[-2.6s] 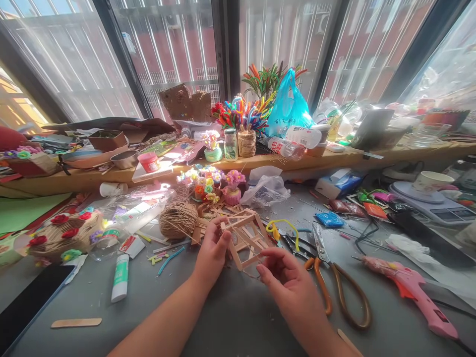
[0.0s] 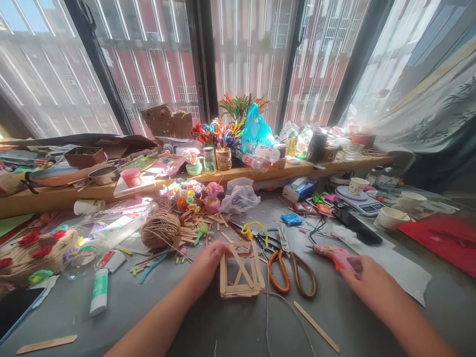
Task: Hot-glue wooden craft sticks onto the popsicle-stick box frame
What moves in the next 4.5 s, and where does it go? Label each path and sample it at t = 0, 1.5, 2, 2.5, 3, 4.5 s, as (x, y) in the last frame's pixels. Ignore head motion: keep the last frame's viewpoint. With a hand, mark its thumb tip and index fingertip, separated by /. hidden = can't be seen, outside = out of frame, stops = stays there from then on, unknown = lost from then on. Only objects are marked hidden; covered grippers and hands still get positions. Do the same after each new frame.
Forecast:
pink hot glue gun: (341, 260) (261, 255) (260, 254) (260, 254) (269, 258) (259, 272)
left hand: (229, 242)/(233, 255) (238, 311)/(231, 244) (239, 315)/(230, 245) (238, 313)/(230, 245) (236, 309)/(228, 242) (238, 296)/(227, 239)
right hand: (341, 266)/(349, 264) (258, 268)/(253, 254) (255, 264)/(248, 253) (256, 266)/(247, 256) (265, 274)/(255, 258) (260, 292)/(248, 282)

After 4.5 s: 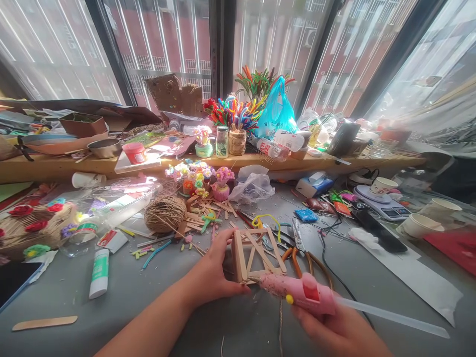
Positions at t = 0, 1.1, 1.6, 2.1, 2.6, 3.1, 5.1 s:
popsicle-stick box frame: (257, 256) (255, 254) (246, 239) (236, 232) (246, 246) (257, 262) (243, 269)
pink hot glue gun: (305, 293) (305, 293) (342, 272) (364, 260) (369, 265) stops
length of jute twine: (281, 322) (281, 322) (281, 322) (281, 322) (293, 293) (291, 295) hidden
left hand: (248, 294)/(238, 231) (249, 294)/(238, 230) (245, 266)/(225, 220) (242, 254)/(218, 219) (247, 276)/(228, 228) (253, 311)/(242, 239) unknown

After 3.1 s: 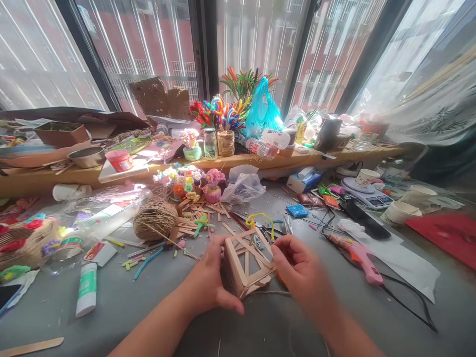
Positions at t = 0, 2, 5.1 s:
popsicle-stick box frame: (249, 262) (235, 271) (246, 270)
length of jute twine: (277, 293) hidden (236, 294)
right hand: (271, 246)/(270, 253) (237, 251)/(235, 261) (271, 276)/(258, 265)

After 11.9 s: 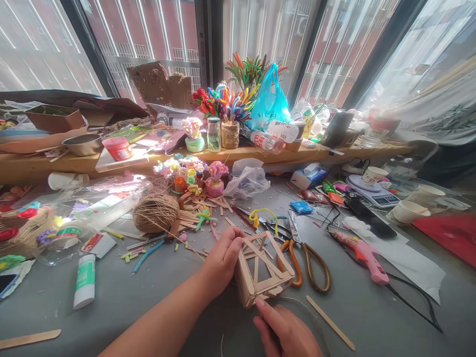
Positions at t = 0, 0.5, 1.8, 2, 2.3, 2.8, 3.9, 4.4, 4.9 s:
popsicle-stick box frame: (263, 270) (261, 268) (254, 261) (253, 260) (254, 261) (254, 261) (241, 266) stops
pink hot glue gun: (364, 254) (364, 254) (337, 246) (337, 247) (340, 247) (344, 251) stops
length of jute twine: (295, 300) (297, 301) (281, 291) (281, 291) (281, 291) (281, 291) (270, 290) stops
left hand: (241, 236)/(245, 245) (239, 233)/(243, 242) (233, 228)/(238, 239) (233, 228)/(238, 240) (234, 228)/(238, 239) (226, 225)/(233, 232) stops
right hand: (263, 320)/(251, 303) (258, 321)/(245, 297) (342, 252)/(343, 251) (344, 255)/(342, 253) (352, 260)/(348, 254) (302, 285)/(289, 264) (237, 241)/(229, 252) (235, 239)/(225, 247) (241, 245)/(225, 244)

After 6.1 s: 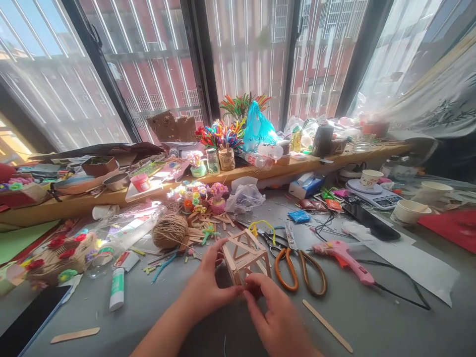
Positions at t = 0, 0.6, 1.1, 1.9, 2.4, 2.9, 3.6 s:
popsicle-stick box frame: (245, 259) (242, 258) (243, 257) (237, 252) (239, 251) (248, 264) (241, 256)
left hand: (239, 288)/(228, 240) (239, 272)/(224, 239) (235, 266)/(222, 240) (225, 255)/(217, 239) (225, 253)/(237, 249) (229, 253)/(232, 258) (234, 276)/(226, 252)
right hand: (250, 292)/(242, 284) (248, 288)/(231, 272) (253, 288)/(234, 272) (252, 295)/(237, 273) (255, 289)/(241, 282) (253, 288)/(243, 292) (250, 288)/(237, 281)

